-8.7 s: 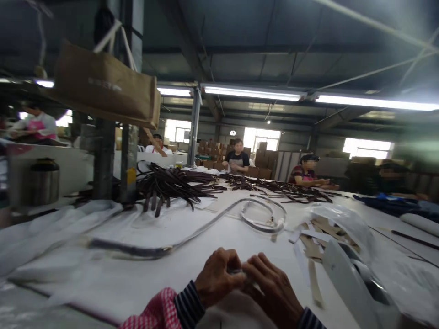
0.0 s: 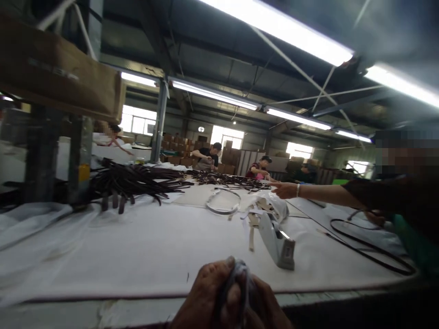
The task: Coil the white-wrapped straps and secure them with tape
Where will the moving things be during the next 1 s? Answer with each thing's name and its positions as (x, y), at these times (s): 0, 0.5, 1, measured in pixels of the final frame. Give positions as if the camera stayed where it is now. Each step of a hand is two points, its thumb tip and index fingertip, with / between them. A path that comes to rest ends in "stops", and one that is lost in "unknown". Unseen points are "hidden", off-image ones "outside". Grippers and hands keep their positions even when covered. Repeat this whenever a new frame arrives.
long white-wrapped strap: (239, 279) (213, 253) (232, 302)
left hand: (238, 257)/(243, 292) (222, 271)/(221, 274) (217, 318)/outside

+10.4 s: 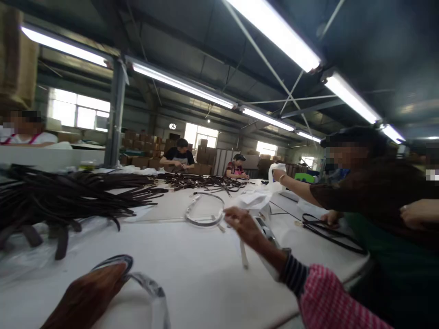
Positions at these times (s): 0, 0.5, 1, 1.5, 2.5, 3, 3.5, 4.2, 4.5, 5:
long white-wrapped strap: hidden outside outside (229, 302) outside outside outside (199, 319) (200, 279) (200, 294)
right hand: (225, 219)/(224, 215) outside outside (271, 288)/(255, 299) unknown

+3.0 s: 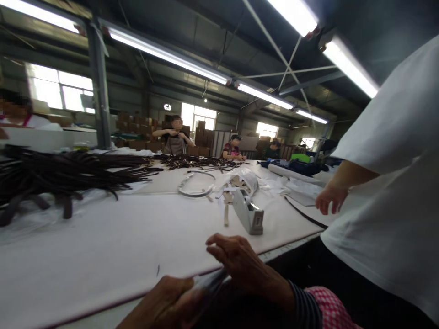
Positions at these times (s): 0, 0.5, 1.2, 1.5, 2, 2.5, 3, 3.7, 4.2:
long white-wrapped strap: (204, 289) (173, 269) (173, 248) (175, 224) (181, 239) (178, 236) (173, 233) (175, 228) (174, 234)
left hand: (205, 300)/(193, 320) (173, 226)/(178, 262) (169, 221)/(171, 242) (179, 223)/(185, 219) (176, 251)/(177, 251) (173, 248)/(174, 244) (162, 243)/(167, 243) (172, 241)/(170, 244) (169, 243)/(168, 247)
right hand: (212, 257)/(205, 255) (199, 233)/(189, 253) (186, 256)/(184, 235) (192, 224)/(186, 224) (196, 247)/(184, 238) (184, 244)/(183, 241) (187, 236)/(181, 236) (182, 231)/(186, 225) (187, 237)/(177, 236)

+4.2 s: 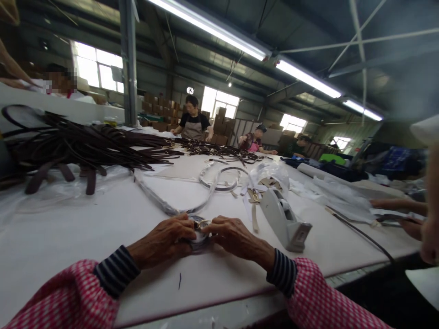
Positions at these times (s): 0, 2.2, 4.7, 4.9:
long white-wrapped strap: (198, 233) (206, 225) (196, 222) (196, 222)
brown cardboard strip: (254, 218) (244, 222) (219, 236) (214, 235)
left hand: (193, 245)/(191, 249) (205, 211)/(208, 214) (200, 205)/(198, 214) unknown
right hand: (212, 238)/(201, 235) (244, 220)/(247, 229) (213, 234)/(215, 241) (210, 232)/(213, 240)

